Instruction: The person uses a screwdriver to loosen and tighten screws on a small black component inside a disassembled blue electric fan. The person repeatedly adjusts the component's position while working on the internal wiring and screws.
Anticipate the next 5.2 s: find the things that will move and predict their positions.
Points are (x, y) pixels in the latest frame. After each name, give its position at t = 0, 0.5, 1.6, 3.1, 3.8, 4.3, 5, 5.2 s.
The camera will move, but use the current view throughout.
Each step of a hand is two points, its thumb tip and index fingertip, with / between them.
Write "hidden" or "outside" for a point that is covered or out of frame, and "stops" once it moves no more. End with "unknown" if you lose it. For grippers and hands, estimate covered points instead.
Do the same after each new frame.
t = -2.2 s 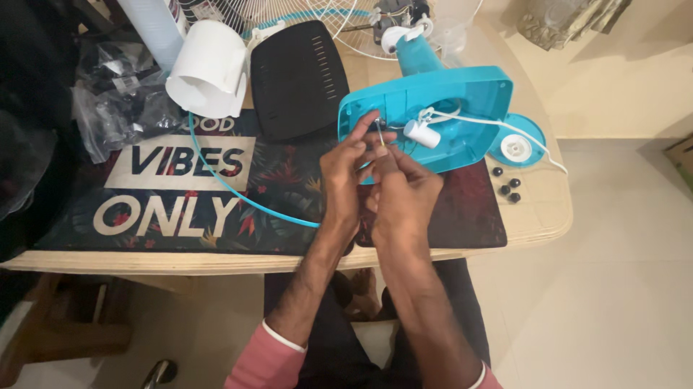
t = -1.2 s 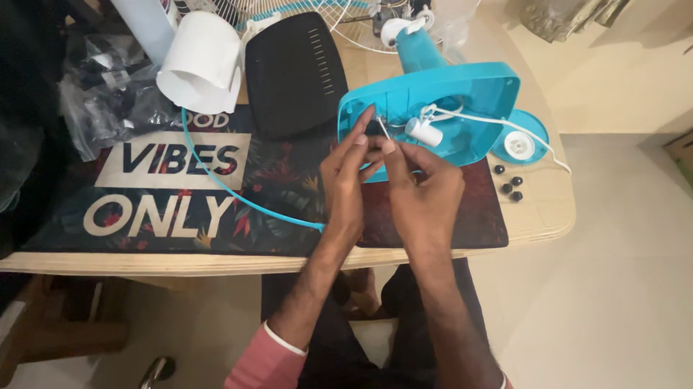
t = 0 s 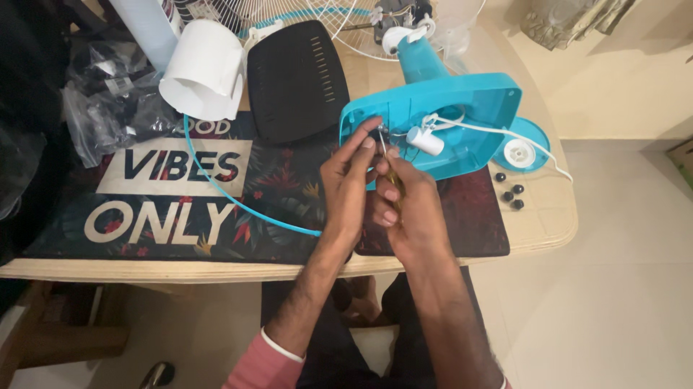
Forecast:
yellow-handled screwdriver: (390, 170) (394, 172) (391, 176) (394, 174) (395, 152) (398, 177) (393, 142) (395, 148)
right hand: (395, 153)/(384, 168) (395, 148)/(390, 158) (398, 156)/(382, 153) (400, 158)/(385, 164) (393, 155)/(392, 158) (402, 152)/(382, 152) (392, 154)/(394, 160) (393, 159)/(391, 147)

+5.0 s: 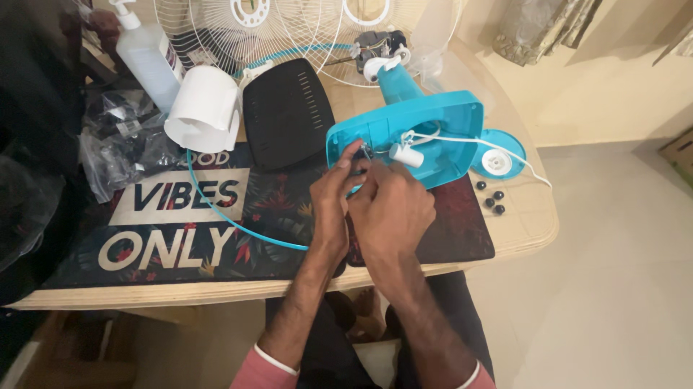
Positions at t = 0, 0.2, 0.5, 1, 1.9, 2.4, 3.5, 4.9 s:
yellow-handled screwdriver: (368, 160) (370, 165) (373, 169) (371, 185) (371, 172) (374, 189) (372, 171) (372, 184)

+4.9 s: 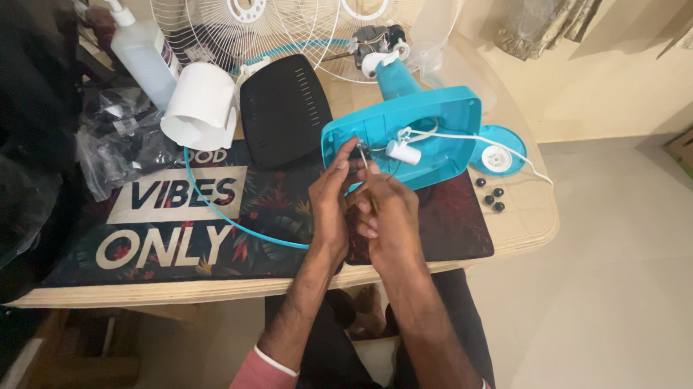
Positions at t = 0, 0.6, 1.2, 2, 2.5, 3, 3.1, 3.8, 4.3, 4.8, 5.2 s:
right hand: (372, 169)/(360, 178) (372, 168)/(361, 176) (365, 172)/(363, 165) (367, 174)/(358, 176) (371, 175)/(369, 152) (371, 172)/(377, 160) (367, 178)/(376, 161) (373, 171)/(371, 163) (364, 178)/(369, 161) (373, 166)/(375, 162) (363, 171)/(368, 159)

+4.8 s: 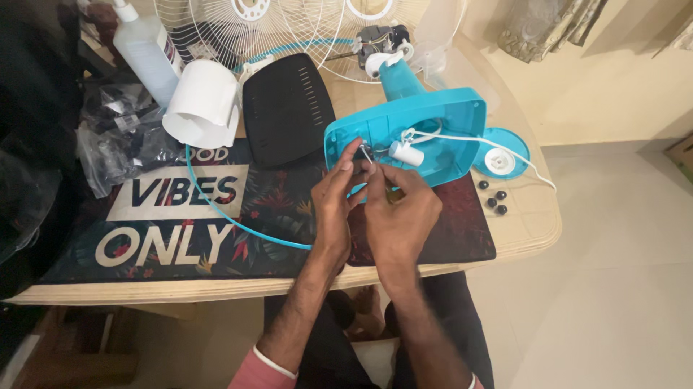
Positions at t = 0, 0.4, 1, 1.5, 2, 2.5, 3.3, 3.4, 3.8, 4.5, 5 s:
yellow-handled screwdriver: (379, 175) (376, 177) (409, 177) (379, 154) (393, 159) (418, 186) (454, 197) (463, 196) (485, 190) (488, 219) (381, 198)
small silver screw: (361, 146) (362, 149) (469, 192) stops
left hand: (345, 164)/(358, 143) (346, 165)/(359, 145) (360, 159)/(357, 143) (364, 171)/(350, 145) (365, 170)/(355, 148) (363, 169)/(354, 148) (365, 174)/(358, 160) (364, 174)/(358, 160) (365, 175)/(358, 162) (362, 175)/(359, 162) (357, 174)/(362, 188)
right hand: (377, 168)/(379, 164) (366, 173)/(372, 160) (380, 170)/(386, 175) (362, 148)/(367, 150) (374, 159)/(383, 154) (400, 193)/(408, 184) (444, 203)/(450, 195) (452, 206)/(460, 194) (475, 193)/(481, 189) (471, 203)/(472, 203) (382, 203)/(378, 198)

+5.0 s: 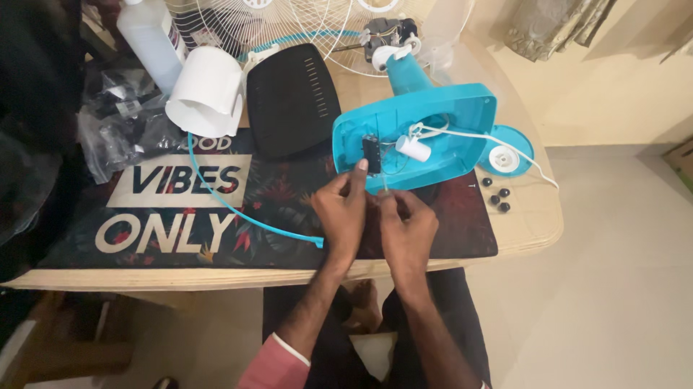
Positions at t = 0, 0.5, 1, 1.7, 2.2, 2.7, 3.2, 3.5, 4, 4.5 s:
yellow-handled screwdriver: (386, 188) (378, 194) (377, 194) (384, 207) (376, 201) (374, 190) (378, 197) (379, 203) (375, 192) (377, 189)
left hand: (363, 164)/(367, 179) (363, 167)/(372, 182) (355, 157)/(375, 180) (366, 169)/(363, 155) stops
right hand: (387, 193)/(383, 189) (383, 197)/(379, 200) (384, 198)/(375, 205) (388, 196)/(373, 202) (381, 192)/(376, 202) (375, 190)/(376, 200) stops

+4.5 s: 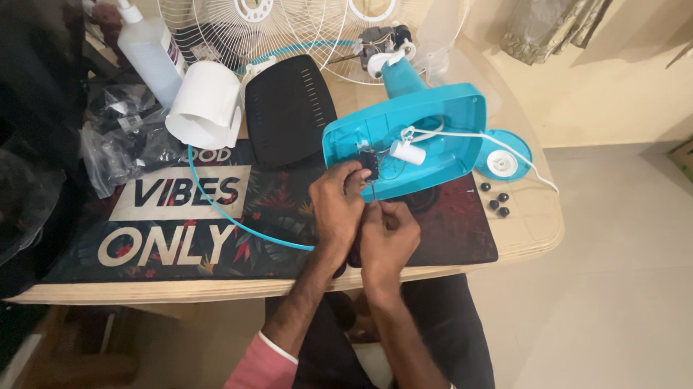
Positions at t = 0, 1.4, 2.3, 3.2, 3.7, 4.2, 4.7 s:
yellow-handled screwdriver: (375, 197) (375, 206) (378, 200) (386, 223) stops
right hand: (374, 200)/(373, 203) (377, 202)/(374, 206) (383, 206)/(380, 202) (384, 210)/(383, 214) stops

